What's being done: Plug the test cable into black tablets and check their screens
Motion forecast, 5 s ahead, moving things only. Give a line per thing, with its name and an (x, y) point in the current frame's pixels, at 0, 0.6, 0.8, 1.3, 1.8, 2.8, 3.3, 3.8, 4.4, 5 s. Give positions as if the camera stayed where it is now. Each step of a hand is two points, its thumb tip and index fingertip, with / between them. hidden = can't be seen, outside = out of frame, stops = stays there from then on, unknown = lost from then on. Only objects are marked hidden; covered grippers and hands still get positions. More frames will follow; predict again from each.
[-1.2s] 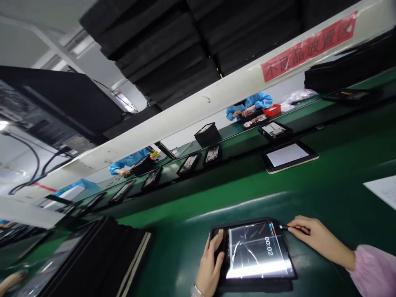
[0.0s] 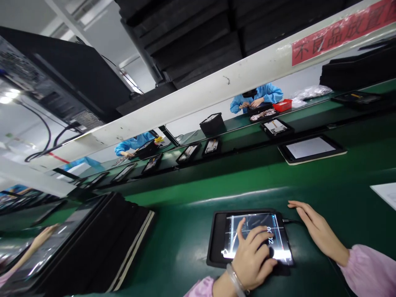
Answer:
black tablet with black tray: (254, 237) (254, 237) (254, 237) (254, 237) (254, 237) (254, 237) (254, 237) (254, 237) (250, 242) (256, 225)
black test cable: (290, 221) (290, 221) (289, 221) (289, 221) (290, 221) (290, 221) (292, 221) (299, 213) (295, 233) (295, 218)
left hand: (275, 261)/(272, 257) (277, 266)/(276, 262) (276, 266)/(275, 261) (278, 269)/(277, 259) (272, 260)/(275, 253) (274, 249)/(277, 235) (299, 270)/(288, 222) (300, 279)/(287, 225) (215, 226)/(211, 215) (223, 219)/(219, 211)
right hand: (298, 209)/(290, 205) (291, 219)/(296, 231) (293, 220)/(297, 232) (294, 220)/(296, 231) (293, 219)/(297, 231) (294, 219)/(296, 231) (291, 221)/(292, 224) (304, 215)/(307, 221) (296, 230)/(297, 236) (297, 219)/(298, 223)

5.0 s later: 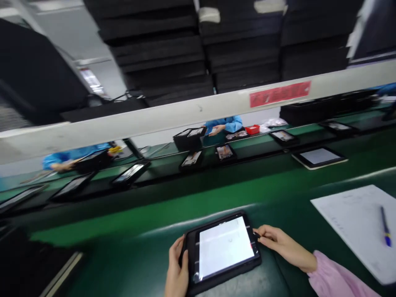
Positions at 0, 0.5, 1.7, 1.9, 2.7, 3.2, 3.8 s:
black tablet with black tray: (222, 250) (226, 199) (252, 173) stops
black test cable: (258, 236) (272, 214) (263, 217) (252, 218) (237, 239) stops
left hand: (186, 248)/(183, 239) (200, 196)/(200, 188) (239, 217)/(237, 214) (241, 222)/(236, 218) (234, 247)/(231, 249) stops
right hand: (259, 237)/(260, 241) (270, 215)/(268, 219) (262, 218)/(267, 228) (253, 218)/(253, 230) (238, 241)/(239, 247) stops

